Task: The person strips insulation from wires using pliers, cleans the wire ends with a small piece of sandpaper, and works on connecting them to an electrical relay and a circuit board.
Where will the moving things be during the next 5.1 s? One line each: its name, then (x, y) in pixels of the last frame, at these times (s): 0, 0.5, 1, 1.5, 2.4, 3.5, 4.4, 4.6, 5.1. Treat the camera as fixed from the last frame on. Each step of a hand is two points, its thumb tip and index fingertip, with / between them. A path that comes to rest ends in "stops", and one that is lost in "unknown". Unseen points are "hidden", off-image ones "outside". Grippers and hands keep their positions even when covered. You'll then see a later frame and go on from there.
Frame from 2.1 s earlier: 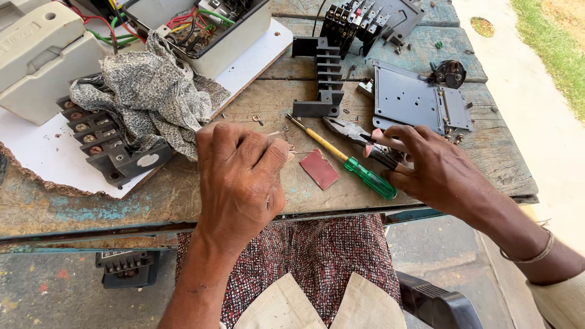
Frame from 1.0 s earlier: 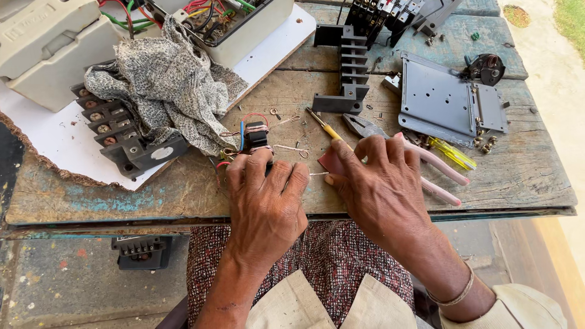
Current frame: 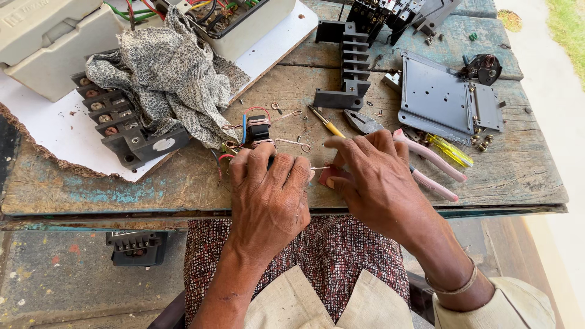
small reddish sandpaper piece: (331, 175) (363, 173) (339, 181) (333, 179) (325, 171) (326, 188) (327, 185) (325, 186) (322, 175)
right hand: (326, 180)/(326, 144) (368, 155)/(368, 143) (337, 173)/(337, 161) (321, 170)/(323, 161) (320, 148)/(321, 144) (316, 164)/(318, 160) (319, 162)/(318, 161) (318, 161)/(317, 160) (316, 149)/(315, 151)

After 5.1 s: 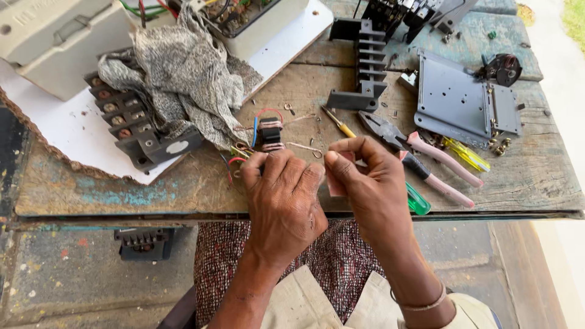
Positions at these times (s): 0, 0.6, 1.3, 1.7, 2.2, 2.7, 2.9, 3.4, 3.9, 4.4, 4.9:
small reddish sandpaper piece: (336, 181) (331, 195) (339, 185) (337, 184) (338, 187) (337, 197) (334, 189) (331, 189) (363, 189) (330, 189) (322, 186)
black coil assembly with wires and small circuit board: (271, 144) (268, 145) (268, 147) (270, 146) (269, 146) (268, 145) (270, 145) (267, 144) (255, 141) hidden hidden
left hand: (314, 190)/(317, 172) (311, 189)/(316, 172) (310, 195)/(316, 171) (311, 191)/(318, 170) (311, 194)/(318, 171) (312, 186)/(317, 165) (311, 193)/(316, 171) (309, 191)/(315, 170) (296, 181)/(309, 161) (297, 169)/(306, 155) (302, 161)/(305, 160)
right hand: (331, 154)/(330, 156) (333, 170)/(339, 172) (334, 156)/(339, 159) (330, 154)/(336, 157) (332, 159)/(340, 159) (332, 168)/(341, 167) (331, 160)/(339, 162) (331, 162)/(341, 167) (370, 156)/(371, 155) (327, 151)/(332, 152) (323, 149)/(330, 148)

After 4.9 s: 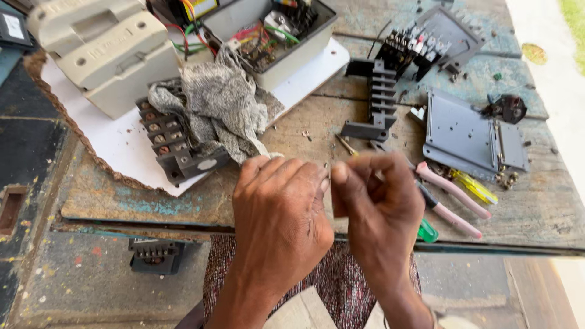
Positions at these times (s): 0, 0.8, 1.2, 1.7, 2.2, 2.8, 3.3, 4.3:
small reddish sandpaper piece: (339, 200) (346, 193) (371, 215) (349, 204) (352, 208) (353, 215) (357, 192) (363, 214)
black coil assembly with wires and small circuit board: hidden hidden hidden hidden (259, 176) (265, 178) (268, 177) (274, 181)
left hand: (321, 177)/(324, 177) (323, 184)/(322, 183) (317, 183)/(323, 178) (325, 185)/(328, 185) (324, 203)/(326, 188) (329, 196)/(331, 187) (330, 200)/(333, 181) (334, 203)/(338, 183)
right hand: (341, 167)/(347, 167) (352, 161)/(367, 166) (386, 187)/(403, 185) (353, 165)/(366, 165) (348, 169)/(365, 173) (349, 174)/(361, 176) (357, 154)/(368, 159) (355, 170)/(369, 171)

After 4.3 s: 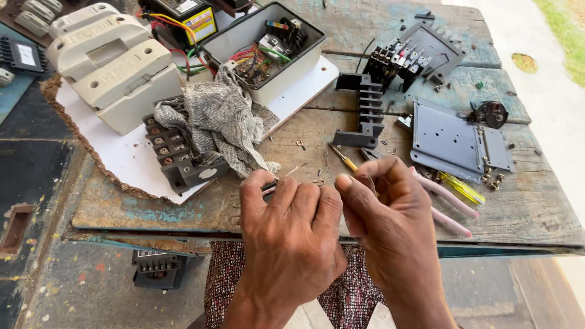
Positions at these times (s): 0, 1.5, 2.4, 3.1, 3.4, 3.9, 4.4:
small reddish sandpaper piece: (354, 217) (360, 205) (356, 213) (360, 202) (356, 202) (358, 204) (360, 205)
black coil assembly with wires and small circuit board: (270, 187) (338, 263) (320, 264) (322, 263) (324, 261) (327, 257) (329, 260)
left hand: (325, 207)/(329, 187) (347, 183)/(356, 184) (344, 187)/(354, 186) (343, 188)/(353, 189) (342, 185)/(351, 188) (345, 181)/(355, 179) (343, 188)/(351, 197)
right hand: (345, 176)/(358, 177) (363, 171)/(372, 176) (355, 181)/(369, 187) (361, 170)/(374, 181) (357, 171)/(370, 180) (361, 170)/(378, 176) (366, 170)/(379, 181)

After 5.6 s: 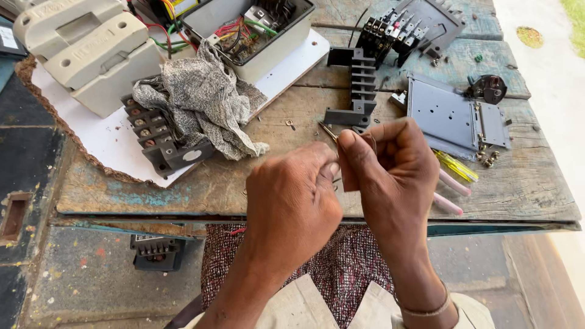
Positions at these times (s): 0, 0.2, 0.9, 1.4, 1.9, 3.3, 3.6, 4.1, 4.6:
small reddish sandpaper piece: (349, 171) (348, 197) (376, 178) (355, 196) (359, 170) (384, 179) (362, 189) (361, 195) hidden
black coil assembly with wires and small circuit board: (335, 183) (333, 189) (334, 186) (310, 172) (286, 159) (282, 158) (281, 160) (287, 182) (300, 173)
left hand: (329, 162)/(333, 170) (331, 163)/(333, 171) (329, 167)/(334, 170) (326, 179)/(335, 170) (333, 181)/(338, 169) (318, 183)/(332, 162) (325, 177)/(332, 163) (330, 222)/(333, 213) (279, 189)/(350, 200)
right hand: (351, 137)/(363, 145) (349, 159)/(360, 166) (384, 143)/(391, 154) (355, 155)/(367, 165) (364, 138)/(370, 149) (397, 144)/(388, 150) (367, 160)/(347, 174) (348, 154)/(342, 173) (342, 163)/(344, 175)

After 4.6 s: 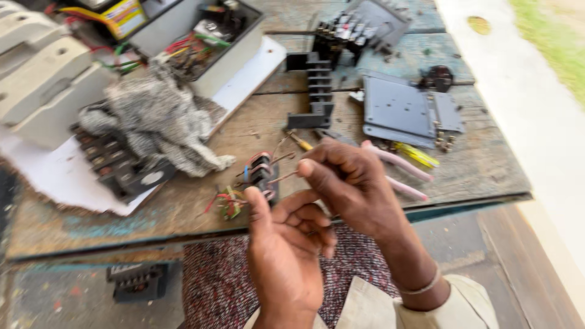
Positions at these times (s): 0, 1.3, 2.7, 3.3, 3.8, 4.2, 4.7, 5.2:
small reddish sandpaper piece: hidden hidden (463, 201) (440, 188) (422, 177) (421, 178) (404, 164) (386, 149)
black coil assembly with wires and small circuit board: (262, 178) (424, 130) (415, 133) (389, 129) (375, 128) (342, 133) (327, 136) (332, 140)
left hand: (243, 197)/(315, 199) (462, 159)/(469, 157) (468, 160)/(471, 167) (440, 152)/(447, 157) (429, 154)/(434, 158) (390, 144)/(401, 150) (376, 142)/(389, 140) (332, 151)/(319, 115)
right hand: (302, 165)/(307, 175) (509, 163)/(488, 158) (486, 154)/(488, 145) (461, 148)/(463, 138) (437, 135)/(442, 127) (454, 137)/(423, 135) (395, 149)/(383, 147) (392, 122)/(376, 130)

